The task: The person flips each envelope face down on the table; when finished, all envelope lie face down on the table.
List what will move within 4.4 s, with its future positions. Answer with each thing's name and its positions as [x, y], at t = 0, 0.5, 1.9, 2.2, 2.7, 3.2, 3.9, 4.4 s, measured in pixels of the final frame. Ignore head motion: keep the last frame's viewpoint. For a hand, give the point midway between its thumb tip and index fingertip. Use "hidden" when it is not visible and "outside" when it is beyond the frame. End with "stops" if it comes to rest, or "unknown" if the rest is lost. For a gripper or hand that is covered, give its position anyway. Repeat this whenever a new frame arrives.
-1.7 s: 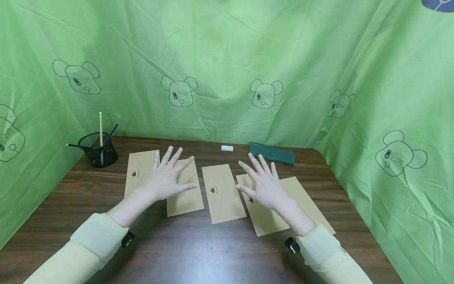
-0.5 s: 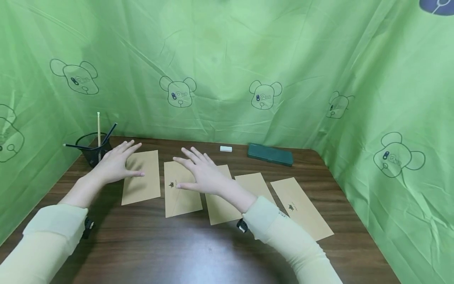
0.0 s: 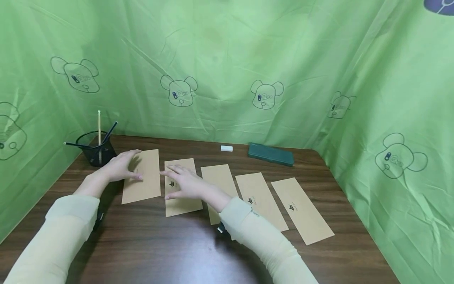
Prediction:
left hand: [138, 164] [139, 163] [136, 161] [130, 156] [129, 151] [128, 148] [136, 143] [141, 150]
right hand: [158, 186] [152, 198] [158, 205] [158, 205] [154, 199] [148, 189] [150, 186] [151, 195]

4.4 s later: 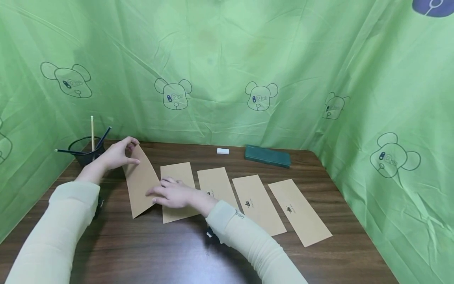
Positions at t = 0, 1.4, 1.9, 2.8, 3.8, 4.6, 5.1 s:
left hand: [135, 153] [135, 167] [135, 173] [158, 168] [164, 175] [160, 166] [163, 161]
right hand: [145, 199] [147, 203] [145, 206] [167, 203] [188, 207] [182, 202] [176, 194]

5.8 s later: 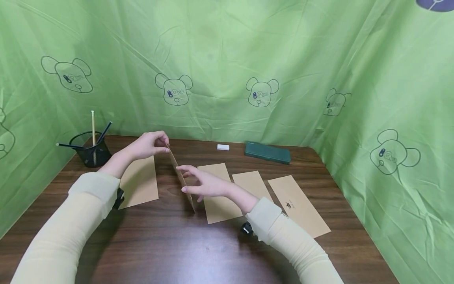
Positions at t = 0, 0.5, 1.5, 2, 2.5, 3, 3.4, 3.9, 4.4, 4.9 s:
left hand: [166, 148] [172, 144] [164, 157] [164, 165] [166, 171] [167, 171] [177, 166] [191, 165] [200, 170] [199, 174]
right hand: [176, 179] [186, 179] [189, 184] [188, 195] [188, 198] [188, 196] [199, 194] [216, 198] [225, 205] [228, 206]

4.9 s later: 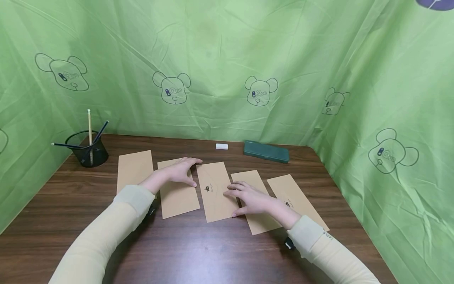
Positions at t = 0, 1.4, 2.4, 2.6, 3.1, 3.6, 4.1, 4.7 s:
brown paper envelope: [217, 191] [216, 193] [222, 186] [219, 185] [220, 182] [223, 182] [220, 186] [218, 190]
left hand: [197, 173] [197, 170] [202, 160] [203, 155] [210, 148] [207, 156] [201, 167] [200, 172]
right hand: [227, 206] [225, 208] [216, 187] [216, 184] [221, 182] [227, 182] [225, 186] [224, 193]

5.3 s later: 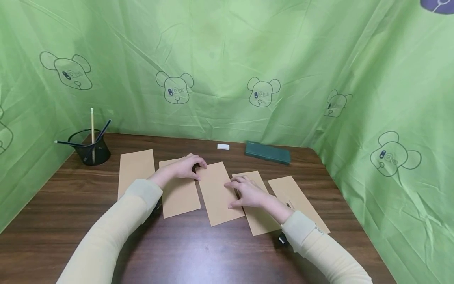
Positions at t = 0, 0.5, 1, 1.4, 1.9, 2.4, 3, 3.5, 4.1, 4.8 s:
brown paper envelope: [258, 202] [258, 202] [258, 202] [258, 202] [258, 202] [257, 202] [258, 202] [260, 202] [266, 197] [266, 193]
left hand: [202, 174] [207, 173] [223, 173] [233, 178] [237, 183] [237, 184] [238, 181] [238, 178] [243, 172] [250, 163]
right hand: [225, 197] [230, 195] [251, 193] [267, 201] [274, 218] [274, 219] [274, 219] [273, 214] [267, 195] [269, 188]

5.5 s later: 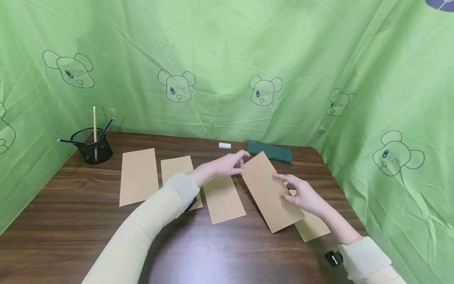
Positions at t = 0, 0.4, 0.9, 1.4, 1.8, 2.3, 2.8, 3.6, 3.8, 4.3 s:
brown paper envelope: [271, 190] [269, 193] [266, 200] [263, 202] stops
left hand: [247, 164] [246, 170] [245, 177] [243, 180] [243, 181] [249, 182] [265, 194] [271, 199] stops
right hand: [277, 187] [277, 190] [272, 199] [269, 202] [269, 203] [281, 191] [293, 184] [293, 186] [292, 185] [296, 180]

